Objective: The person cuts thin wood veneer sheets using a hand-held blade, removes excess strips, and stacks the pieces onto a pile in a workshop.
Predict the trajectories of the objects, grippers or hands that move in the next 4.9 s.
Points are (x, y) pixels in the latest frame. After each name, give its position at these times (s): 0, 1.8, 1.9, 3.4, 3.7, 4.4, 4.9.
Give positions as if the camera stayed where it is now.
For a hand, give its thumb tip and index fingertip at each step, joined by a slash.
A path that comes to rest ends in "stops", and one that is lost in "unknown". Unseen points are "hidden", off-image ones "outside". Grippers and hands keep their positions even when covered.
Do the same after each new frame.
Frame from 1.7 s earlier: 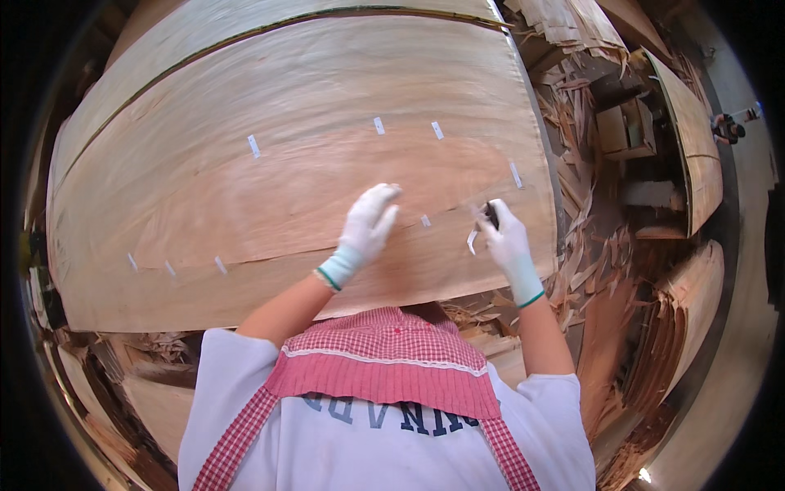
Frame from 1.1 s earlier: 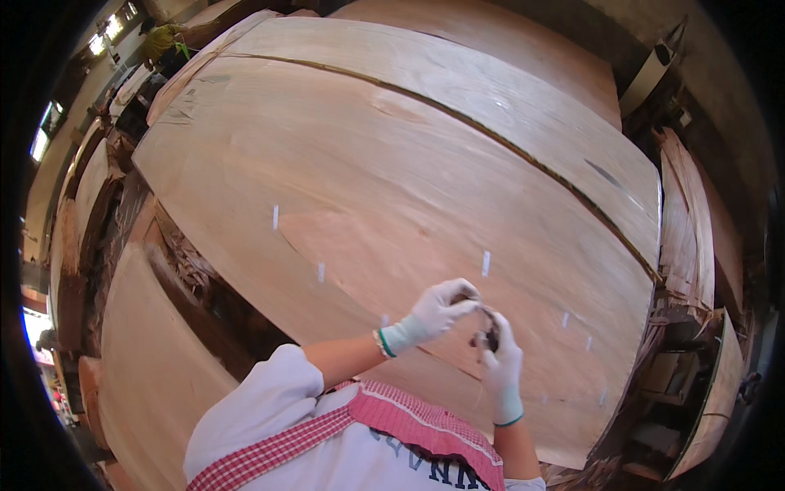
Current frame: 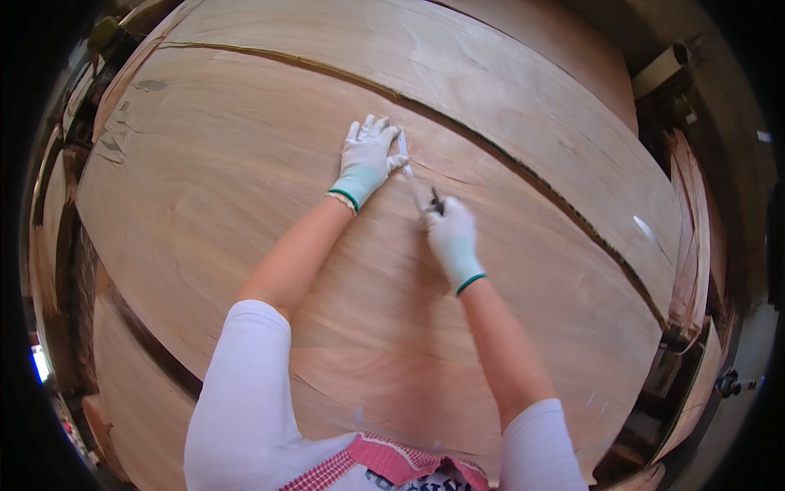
black hand-held blade: (437, 203) (495, 416) (507, 427) (630, 480) (638, 480) (634, 479) (654, 425)
large patched veneer sheet: (362, 252) (362, 252) (362, 252) (473, 403) (480, 405) (495, 408) (495, 348)
long narrow veneer offcut: hidden hidden hidden (535, 468) outside outside outside
white paper tape strip: (408, 172) (386, 131) stops
left hand: (401, 153)/(394, 130) (446, 367)/(462, 356) (452, 380)/(469, 371) (468, 457)/(470, 445) (471, 405)/(469, 388) (415, 448)/(415, 446) (455, 462)/(457, 455)
right hand: (433, 208)/(440, 208) (487, 414)/(487, 419) (499, 425)/(499, 430) (664, 469)/(660, 467) (673, 470)/(670, 469) (668, 468)/(666, 466) (653, 421)/(650, 420)

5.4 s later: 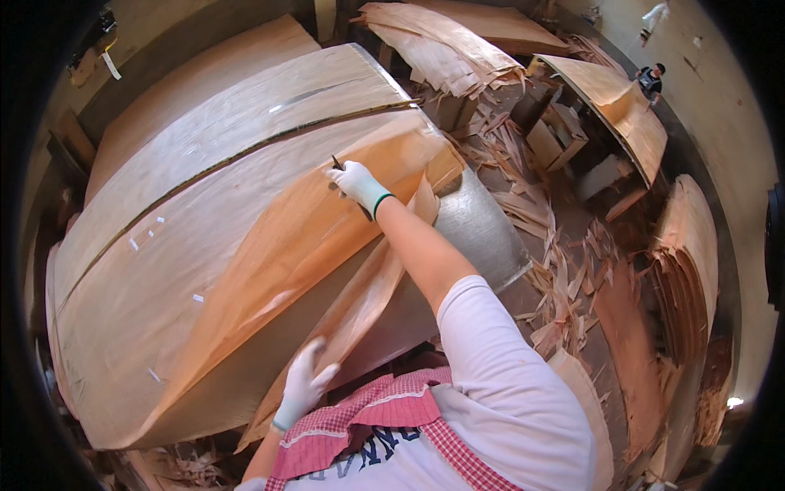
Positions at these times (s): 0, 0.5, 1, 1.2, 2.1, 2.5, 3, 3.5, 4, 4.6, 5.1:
black hand-held blade: (337, 166) (433, 158) (420, 169) (435, 140) (492, 157) (526, 217) (511, 228) (582, 211) (589, 153) (520, 90) (461, 71)
large patched veneer sheet: (239, 264) (268, 233) (271, 230) (274, 236) (229, 263) (257, 259) (286, 264) (294, 258) stops
long narrow veneer offcut: (350, 313) (401, 228) (382, 316) (352, 451) (390, 475) (390, 475) hidden hidden hidden hidden hidden
left hand: (342, 367)/(322, 342) (336, 315)/(334, 303) (331, 391)/(327, 394) outside (335, 338)/(324, 333) (305, 308)/(330, 302) (353, 353)/(362, 341) (391, 349)/(368, 340) (540, 151)/(537, 145) (503, 76)/(499, 75) (461, 63)/(457, 64)
right hand: (330, 170)/(337, 178) (423, 164)/(429, 163) (416, 175)/(423, 175) (427, 137)/(431, 142) (480, 163)/(478, 161) (513, 219)/(509, 209) (510, 236)/(503, 231) (575, 193)/(568, 193) (581, 140)/(576, 146) (513, 86)/(512, 93) (463, 70)/(462, 73)

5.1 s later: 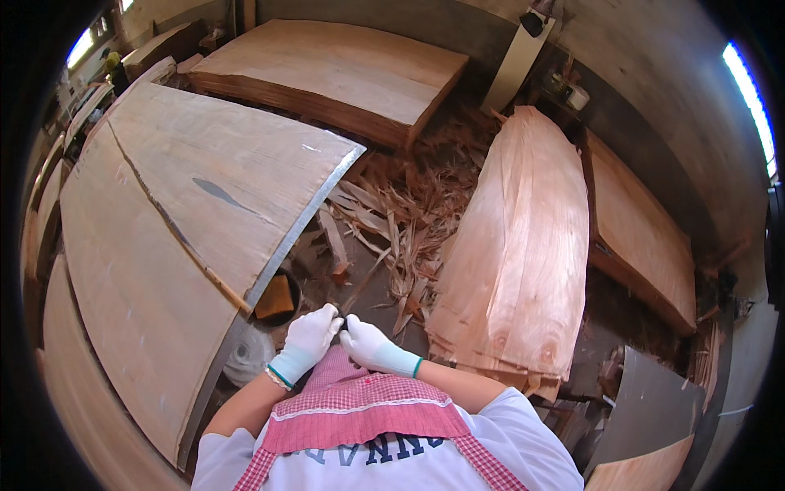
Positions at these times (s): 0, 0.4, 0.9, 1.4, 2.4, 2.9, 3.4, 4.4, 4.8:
black hand-held blade: (345, 327) (333, 240) (284, 198) (300, 213) (281, 193) (294, 200) (333, 166) (300, 188) (298, 189)
left hand: (341, 321)/(331, 317) (328, 223)/(324, 234) (284, 195)/(282, 202) (244, 222)/(252, 219) (269, 202)/(277, 203) (278, 212)/(284, 216) (291, 234)/(293, 231) (257, 186)/(257, 188) (261, 186)/(259, 188)
right hand: (342, 330)/(349, 329) (330, 244)/(337, 242) (290, 211)/(291, 210) (296, 216)/(298, 221) (277, 186)/(291, 196) (286, 198)/(303, 204) (339, 164)/(343, 166) (289, 184)/(294, 198) (288, 186)/(294, 199)

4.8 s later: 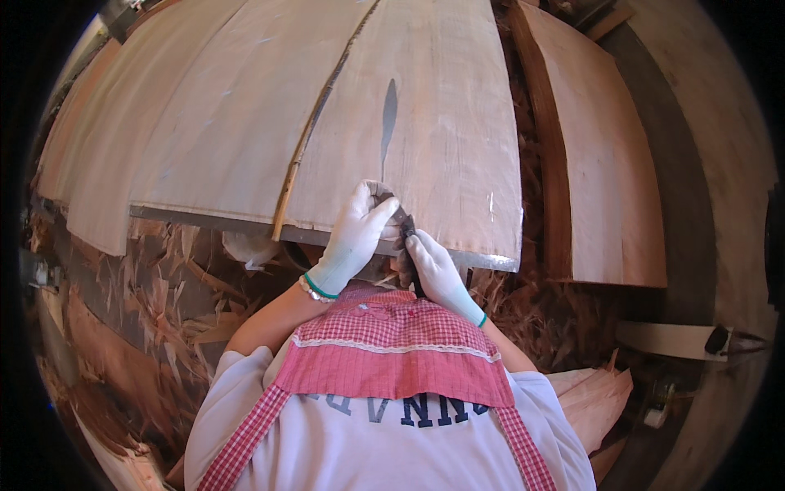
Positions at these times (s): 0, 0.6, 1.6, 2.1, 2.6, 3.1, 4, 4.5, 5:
black hand-held blade: (413, 252) (401, 262) (404, 266) (420, 268) (494, 265) (551, 266) (531, 268) (520, 260) (480, 316)
left hand: (394, 201)/(392, 198) (399, 221)/(402, 221) (403, 222)/(404, 222) (422, 224)/(421, 226) (349, 316)/(347, 311) (336, 237)/(357, 239) (305, 213)/(322, 213) (320, 237)/(331, 236) (310, 192)/(302, 169)
right hand: (411, 238)/(400, 251) (402, 248)/(404, 244) (398, 243)/(413, 236) (420, 240)/(429, 239) (502, 241)/(490, 244) (553, 243)/(543, 246) (539, 256)/(518, 266) (518, 252)/(507, 246) (491, 288)/(481, 286)

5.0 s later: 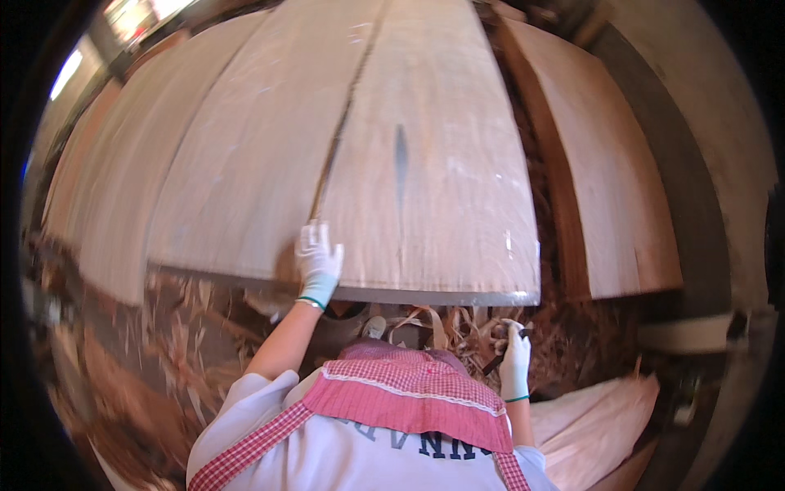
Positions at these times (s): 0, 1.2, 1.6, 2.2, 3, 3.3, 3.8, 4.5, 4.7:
black hand-held blade: (505, 352) outside outside (574, 489) (664, 206) (582, 56) (527, 15) (470, 50) (472, 55)
wide reddish veneer piece: (595, 430) outside outside (673, 364) (689, 168) (616, 105) (589, 41) (492, 106) (488, 116)
left hand: (334, 246)/(324, 224) (544, 407)/(555, 402) (560, 451)/(554, 445) (661, 225)/(659, 229) (465, 125)/(427, 114) (328, 127)/(306, 128) (424, 196)/(399, 203) (495, 198)/(490, 201) (492, 207)/(488, 208)
right hand: (515, 325)/(504, 324) outside outside (572, 490)/(576, 489) (661, 207)/(662, 204) (579, 58)/(578, 54) (519, 11)/(513, 10) (470, 56)/(462, 51) (474, 60)/(464, 52)

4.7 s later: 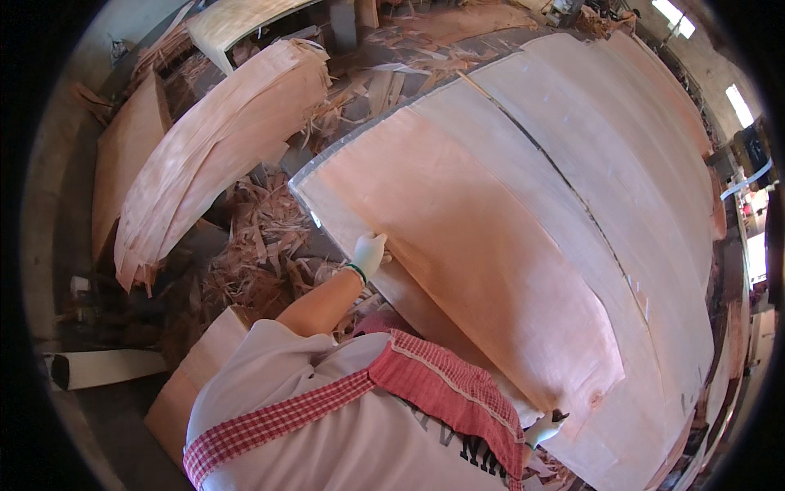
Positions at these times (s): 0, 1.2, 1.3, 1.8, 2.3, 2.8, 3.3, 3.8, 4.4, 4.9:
black hand-held blade: (558, 417) (539, 419) (538, 418) (556, 359) (519, 294) (419, 112) (497, 193) (556, 279) (514, 372) (518, 327)
wide reddish veneer piece: (472, 252) (472, 266) (476, 266) (439, 291) stops
left hand: (386, 233)/(388, 236) (376, 232)/(376, 236) (378, 230)/(377, 235) (411, 194)/(403, 193) (414, 120)/(413, 118) (413, 118)/(410, 108) (440, 136)/(443, 124) (514, 235)/(525, 224) (526, 267)/(539, 256) (328, 180)/(327, 172)
right hand: (551, 413)/(566, 411) (533, 416)/(546, 414) (538, 415)/(544, 414) (549, 358)/(549, 360) (517, 288)/(520, 288) (422, 116)/(428, 122) (501, 200)/(503, 202) (561, 287)/(561, 287) (517, 375)/(524, 366) (509, 328)/(515, 324)

